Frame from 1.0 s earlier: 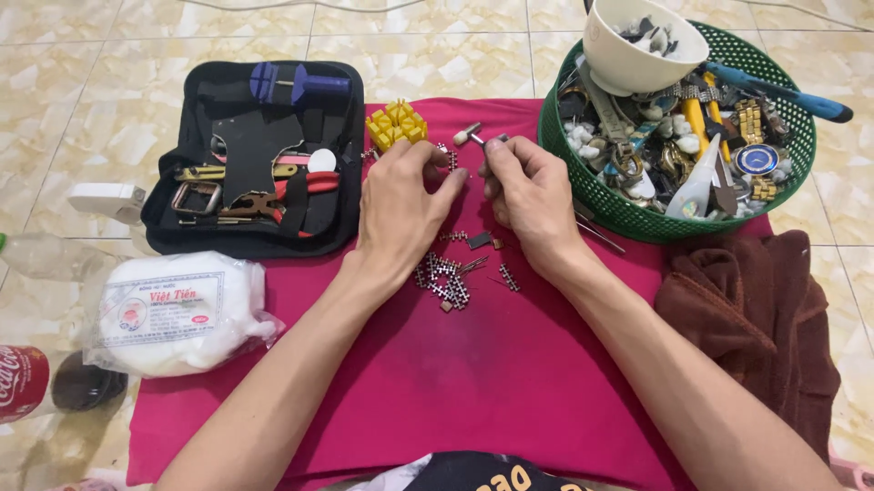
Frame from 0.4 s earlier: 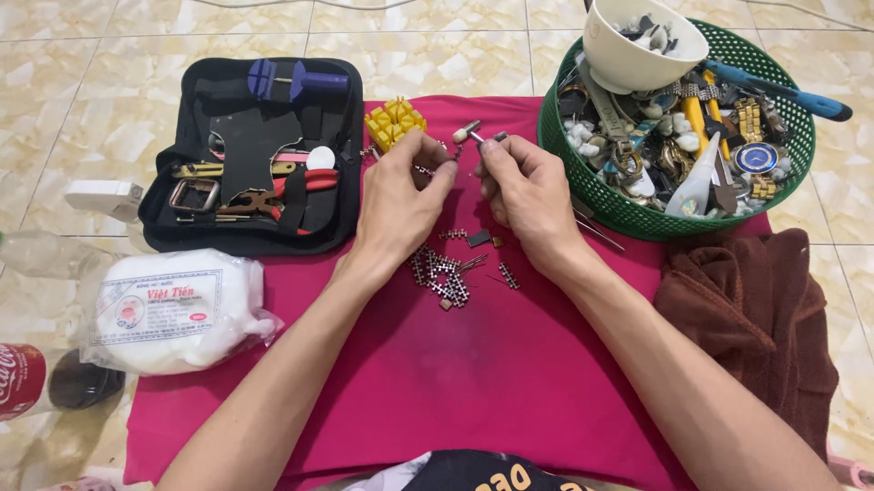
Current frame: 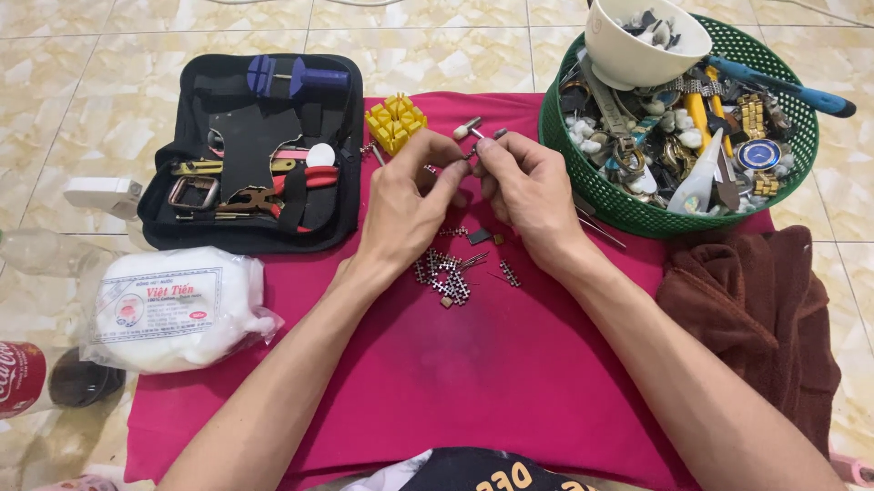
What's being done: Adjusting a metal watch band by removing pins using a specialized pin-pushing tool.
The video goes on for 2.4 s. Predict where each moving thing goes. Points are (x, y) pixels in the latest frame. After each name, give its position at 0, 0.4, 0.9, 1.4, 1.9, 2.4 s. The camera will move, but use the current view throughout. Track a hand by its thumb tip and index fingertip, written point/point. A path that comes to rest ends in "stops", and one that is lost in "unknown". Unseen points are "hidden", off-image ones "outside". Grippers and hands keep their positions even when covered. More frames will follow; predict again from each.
left hand: (460, 165)/(464, 158) (452, 170)/(466, 147) (456, 159)/(464, 137) stops
right hand: (482, 144)/(473, 171) (461, 164)/(462, 185) (485, 143)/(470, 170) (475, 153)/(471, 180) (462, 162)/(460, 187) (475, 150)/(473, 181)

